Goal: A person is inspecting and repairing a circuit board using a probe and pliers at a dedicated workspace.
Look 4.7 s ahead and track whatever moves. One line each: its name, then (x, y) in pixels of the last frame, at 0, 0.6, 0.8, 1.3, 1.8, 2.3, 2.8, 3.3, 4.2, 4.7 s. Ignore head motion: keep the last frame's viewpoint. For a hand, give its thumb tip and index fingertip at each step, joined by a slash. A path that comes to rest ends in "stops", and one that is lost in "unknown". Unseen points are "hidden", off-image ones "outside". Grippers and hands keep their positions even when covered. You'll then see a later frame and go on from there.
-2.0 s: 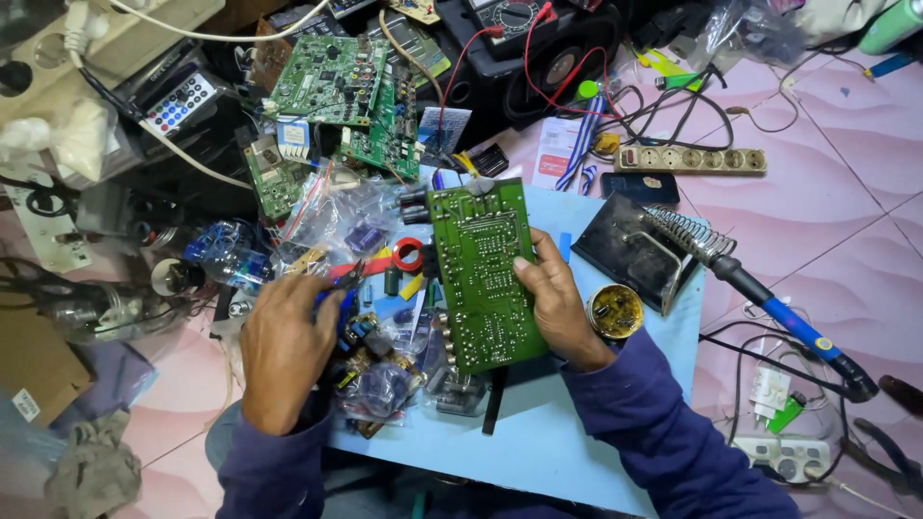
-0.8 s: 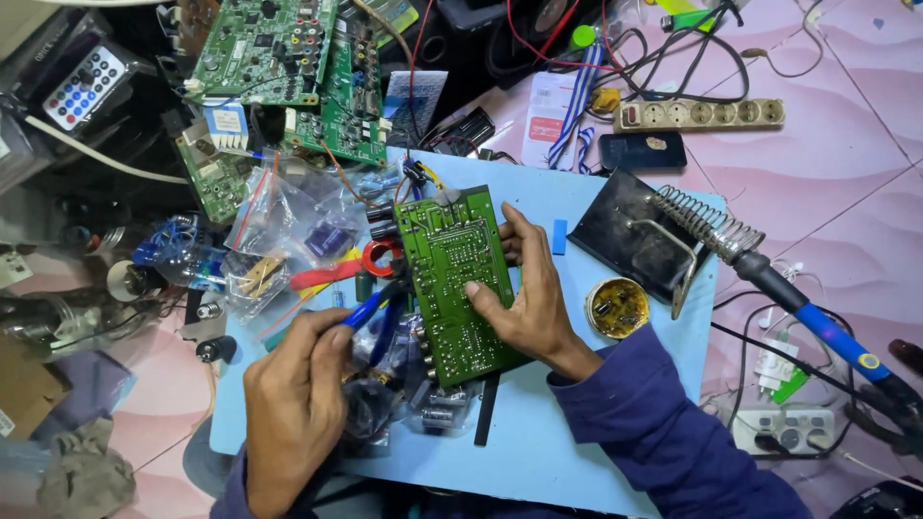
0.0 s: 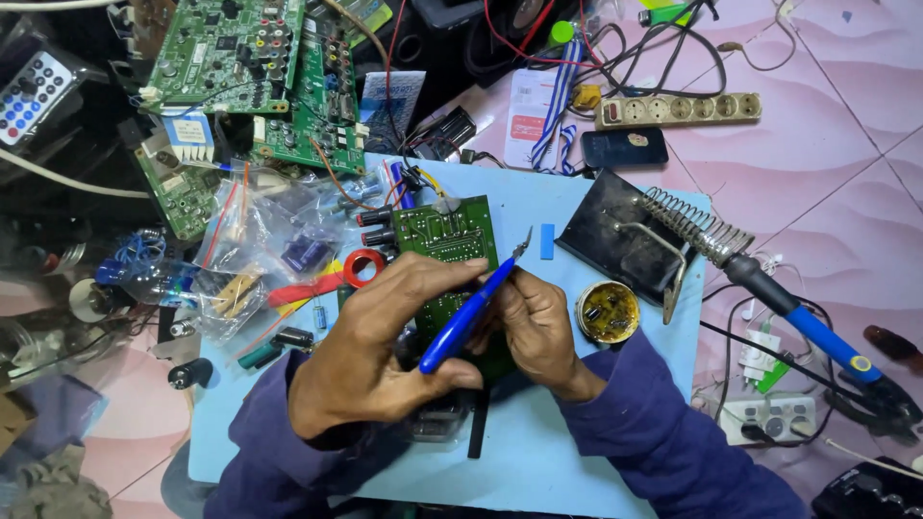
blue-handled cutting pliers: (476, 307) (480, 319) (430, 294) (416, 301) (422, 331) (422, 326) (426, 324) (425, 323) (419, 320) (297, 248)
left hand: (473, 379)/(474, 264) (469, 293)/(473, 260) (419, 277)/(437, 243) (417, 305)/(425, 278) (421, 297)/(429, 270) (429, 296)/(427, 275) (429, 295)/(430, 275) (431, 296)/(430, 276) (425, 299)/(430, 281) (337, 246)/(310, 254)
right hand: (501, 288)/(475, 294) (499, 286)/(491, 327) (524, 269)/(505, 293) (455, 302)/(489, 216) (451, 307)/(484, 226) (454, 303)/(485, 225) (458, 299)/(489, 221) (454, 301)/(488, 224) (455, 302)/(488, 225) (494, 262)/(500, 213)

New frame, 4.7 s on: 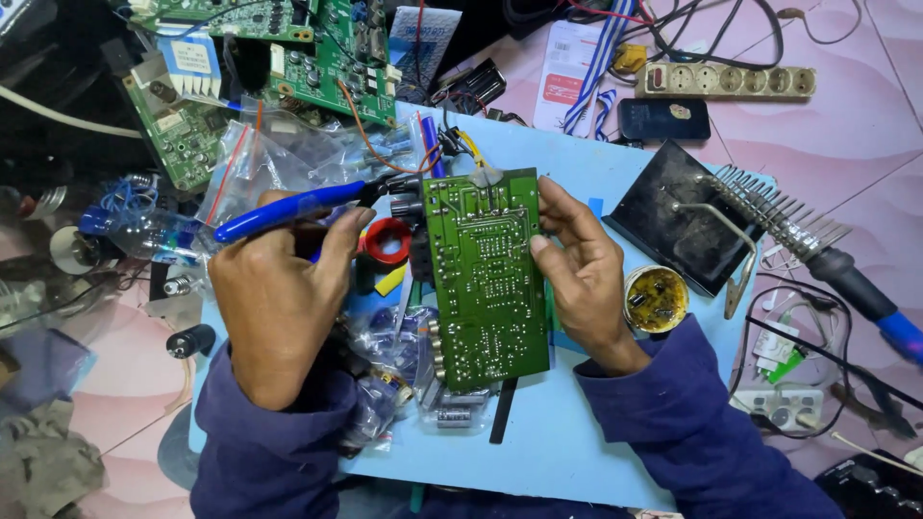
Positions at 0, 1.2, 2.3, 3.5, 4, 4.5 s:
green circuit board with yellow wires: (487, 280) (496, 287) (498, 289) (493, 308) (495, 294) (492, 294)
left hand: (363, 209)/(330, 217) (459, 198)/(431, 153) (457, 216)/(398, 133) (453, 209)/(409, 129) (454, 223)/(390, 143) (455, 220)/(391, 140)
right hand: (536, 238)/(547, 183) (558, 243)/(551, 201) (566, 276)/(579, 218) (566, 290)/(579, 222) (567, 278)/(575, 219) (560, 271)/(571, 217)

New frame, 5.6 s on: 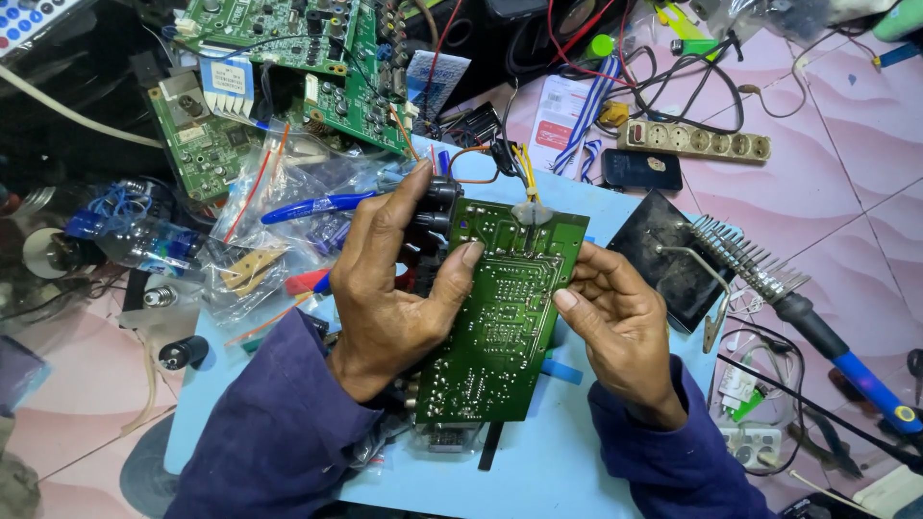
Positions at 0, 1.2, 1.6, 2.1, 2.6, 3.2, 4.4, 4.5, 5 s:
left hand: (470, 244)/(420, 169) (468, 238)/(430, 158) (466, 237)/(434, 162) (471, 241)/(443, 167) (533, 304)/(538, 291) (522, 311)/(543, 300) (526, 309)/(541, 293) (528, 307)/(541, 292) (538, 312)/(546, 297)
right hand: (560, 298)/(570, 248) (566, 318)/(584, 255) (569, 321)/(597, 256) (561, 333)/(599, 267) (562, 307)/(586, 248) (557, 313)/(585, 258) (564, 303)/(582, 248) stops

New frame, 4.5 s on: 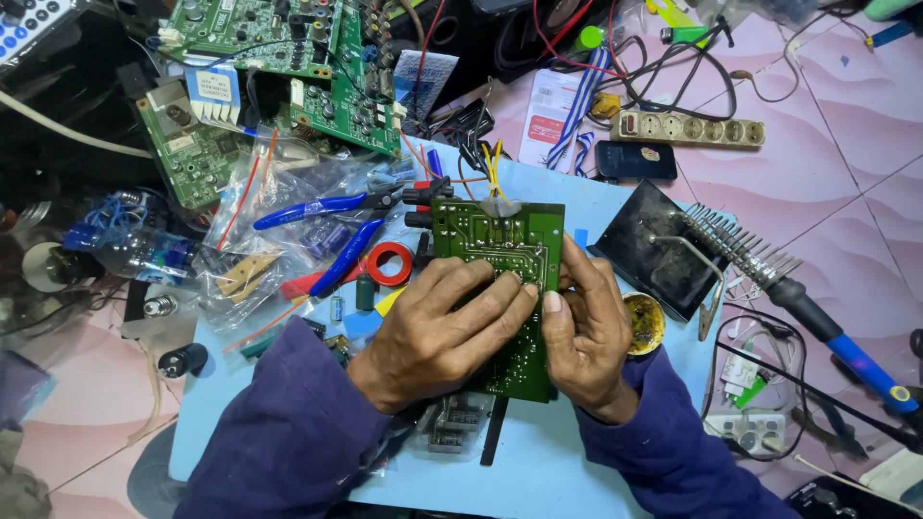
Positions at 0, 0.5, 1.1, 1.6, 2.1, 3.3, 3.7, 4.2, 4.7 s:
left hand: (517, 305)/(530, 289) (527, 310)/(535, 294) (524, 311)/(533, 297) (526, 314)/(531, 305) (508, 278)/(476, 217) (522, 300)/(539, 298) (516, 298)/(538, 299) (519, 303)/(541, 304) (523, 310)/(543, 306)

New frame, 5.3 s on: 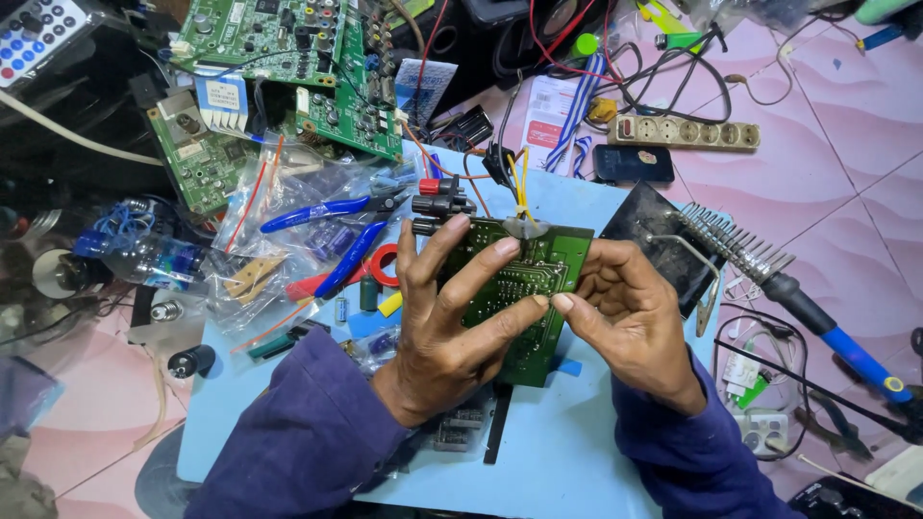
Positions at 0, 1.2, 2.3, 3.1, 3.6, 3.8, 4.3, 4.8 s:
left hand: (525, 308)/(545, 307) (540, 310)/(528, 298) (533, 318)/(525, 326) (532, 313)/(523, 324) (534, 318)/(526, 329) (539, 317)/(528, 323) (509, 271)/(511, 267) (421, 259)/(400, 269)
right hand: (560, 302)/(569, 257) (559, 304)/(569, 259) (557, 323)/(568, 276) (558, 323)/(568, 277) (559, 324)/(571, 275) (557, 323)/(570, 275) (556, 282)/(567, 243) (549, 267)/(558, 221)

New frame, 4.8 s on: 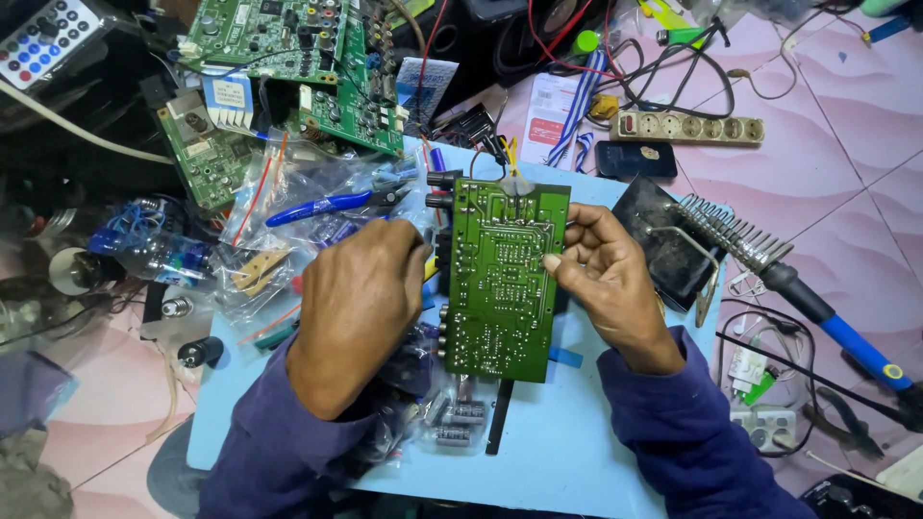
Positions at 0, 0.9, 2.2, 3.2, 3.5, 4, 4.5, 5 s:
green circuit board with yellow wires: (503, 281) (502, 285) (503, 285) (499, 300) stops
thin black tweezers-like probe: hidden (448, 248) (464, 282) (470, 326) (463, 311) (461, 312) (459, 301) (458, 271)
left hand: (422, 251)/(402, 261) (484, 273)/(465, 243) (514, 267)/(501, 254) (521, 306)/(522, 295) (510, 292)/(508, 284) (512, 297)/(512, 290) (506, 291)/(508, 286) (500, 270)/(504, 271)
right hand: (549, 259)/(557, 214) (545, 264)/(555, 220) (549, 266)/(560, 221) (547, 294)/(559, 245) (548, 291)/(559, 245) (547, 293)/(557, 243) (548, 291)/(557, 243) (548, 285)/(556, 239)

